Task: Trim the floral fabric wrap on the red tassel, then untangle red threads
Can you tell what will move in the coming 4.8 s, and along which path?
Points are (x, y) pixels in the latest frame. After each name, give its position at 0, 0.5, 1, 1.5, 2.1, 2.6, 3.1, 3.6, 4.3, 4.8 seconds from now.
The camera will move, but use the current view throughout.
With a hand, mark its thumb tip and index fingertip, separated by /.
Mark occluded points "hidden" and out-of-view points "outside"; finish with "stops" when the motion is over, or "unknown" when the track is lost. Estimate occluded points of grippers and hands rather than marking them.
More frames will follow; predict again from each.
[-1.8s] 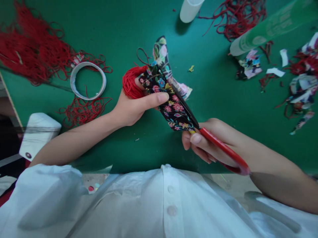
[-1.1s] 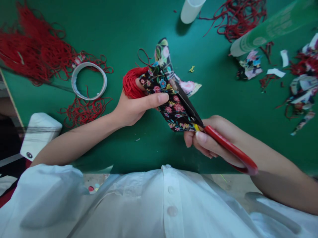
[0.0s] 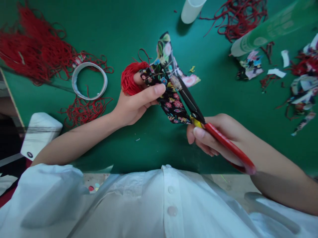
scissors with red and yellow handles: (205, 126) (205, 126) (203, 125) (204, 127) (261, 103) (238, 91) (238, 91) (240, 91) (251, 89) (235, 91)
red tassel with floral fabric wrap: (158, 89) (159, 90) (160, 89) (156, 87) (157, 87) (169, 103) (168, 104) (168, 103) (170, 107) (166, 104)
left hand: (162, 86)/(166, 82) (162, 84)/(162, 84) (166, 92)/(163, 88) (165, 88)/(166, 58) (170, 82)/(163, 83) (184, 121)/(170, 108) (179, 118)/(170, 106) (179, 116)/(174, 108) (182, 127)/(173, 114) (180, 123)/(170, 110)
right hand: (186, 129)/(193, 143) (186, 128)/(193, 143) (180, 134)/(193, 143) (180, 136)/(198, 145) (224, 113)/(218, 125) (186, 109)/(200, 111) (191, 112)/(203, 109) (193, 115)/(206, 112) (193, 108)/(209, 117) (186, 117)/(196, 110)

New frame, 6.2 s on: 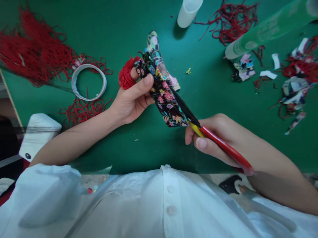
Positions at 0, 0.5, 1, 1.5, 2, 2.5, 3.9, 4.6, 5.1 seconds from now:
red tassel with floral fabric wrap: (154, 86) (156, 92) (158, 95) (159, 97) (158, 96) (157, 96) (158, 98) (160, 99) (161, 100)
left hand: (156, 75)/(149, 74) (160, 83)/(156, 82) (170, 91)/(162, 84) (169, 95)/(161, 89) (169, 94)/(160, 85) (168, 97)/(160, 87) (166, 91)/(163, 90) (166, 91)/(157, 99) (166, 95)/(164, 96)
right hand: (189, 141)/(194, 145) (189, 138)/(189, 145) (188, 137)/(189, 146) (191, 136)/(193, 149) (197, 138)/(194, 152) (197, 139)/(194, 154) (194, 135)/(190, 149) (197, 137)/(187, 148) (196, 138)/(185, 147)

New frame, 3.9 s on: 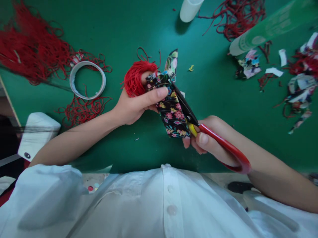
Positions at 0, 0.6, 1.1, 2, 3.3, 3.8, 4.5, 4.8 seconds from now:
red tassel with floral fabric wrap: (159, 97) (162, 98) (163, 98) (162, 98) (161, 99) (162, 101) stops
left hand: (169, 89)/(164, 88) (168, 90)/(159, 97) (168, 93)/(165, 94) (166, 93)/(160, 96) (169, 94)/(165, 97) (168, 98)/(162, 98) (168, 98)/(158, 98) (166, 99)/(155, 98)

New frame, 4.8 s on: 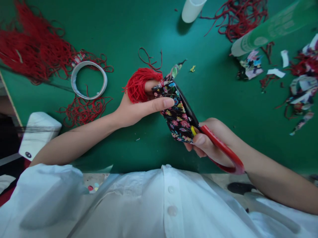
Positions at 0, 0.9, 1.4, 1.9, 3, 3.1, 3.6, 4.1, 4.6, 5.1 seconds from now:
scissors with red and yellow handles: (201, 129) (201, 127) (199, 128) (210, 114) (172, 136) (172, 136) (172, 136) (172, 136) (176, 135) (213, 135)
red tassel with floral fabric wrap: (164, 103) (163, 109) (157, 112) (148, 104) (140, 99) (141, 99) (140, 96) (157, 104) (151, 94) (167, 107)
floral fabric offcut: hidden hidden hidden (169, 98) (163, 92) (165, 89) (264, 62) (253, 70) stops
left hand: (168, 99)/(157, 98) (171, 91)/(159, 91) (167, 87)/(160, 89) (161, 73)/(153, 87) (147, 53)/(155, 82) (154, 59)/(157, 84) (158, 61)/(157, 80) (172, 75)/(162, 82) (161, 65)/(152, 61) (171, 96)/(162, 58)
right hand: (193, 137)/(192, 151) (196, 133)/(187, 148) (193, 134)/(186, 148) (203, 118)/(196, 139) (164, 126)/(156, 106) (168, 115)/(157, 101) (281, 56)/(262, 64) (234, 84)/(236, 85) (192, 129)/(187, 123) (168, 129)/(192, 116)

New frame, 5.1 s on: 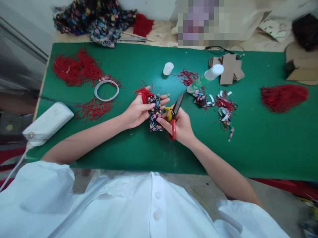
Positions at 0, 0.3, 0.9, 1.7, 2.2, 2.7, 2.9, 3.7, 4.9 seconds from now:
scissors with red and yellow handles: (173, 116) (192, 112) (152, 118) (150, 115) (147, 119) (144, 124) (145, 125) (147, 126) hidden
red tassel with floral fabric wrap: (154, 110) (161, 109) (137, 120) (139, 121) (136, 119) stops
left hand: (157, 104)/(154, 86) (134, 89)/(128, 76) (134, 105)/(135, 107) (136, 111)/(134, 111) (134, 111)/(132, 112) (136, 114)/(132, 114) stops
right hand: (153, 120)/(168, 117) (165, 115)/(177, 114) (137, 127)/(151, 122) (153, 126)/(153, 126) unknown

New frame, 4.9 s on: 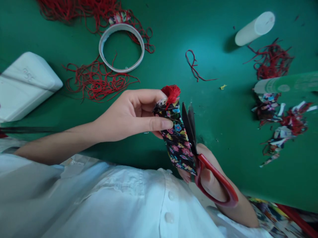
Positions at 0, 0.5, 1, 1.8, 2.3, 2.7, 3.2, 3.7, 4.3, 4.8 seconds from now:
scissors with red and yellow handles: hidden hidden (212, 153) (199, 155) (191, 157) (190, 157) (187, 154) stops
red tassel with floral fabric wrap: (175, 134) (173, 130) (173, 124) (169, 119) (167, 115) (166, 115) stops
left hand: (178, 127)/(168, 117) (172, 113)/(170, 108) (171, 105)/(165, 100) (170, 120)/(165, 95) (168, 115)/(166, 89) (170, 114)/(167, 89) (169, 113)/(161, 91) (168, 113)/(163, 90) stops

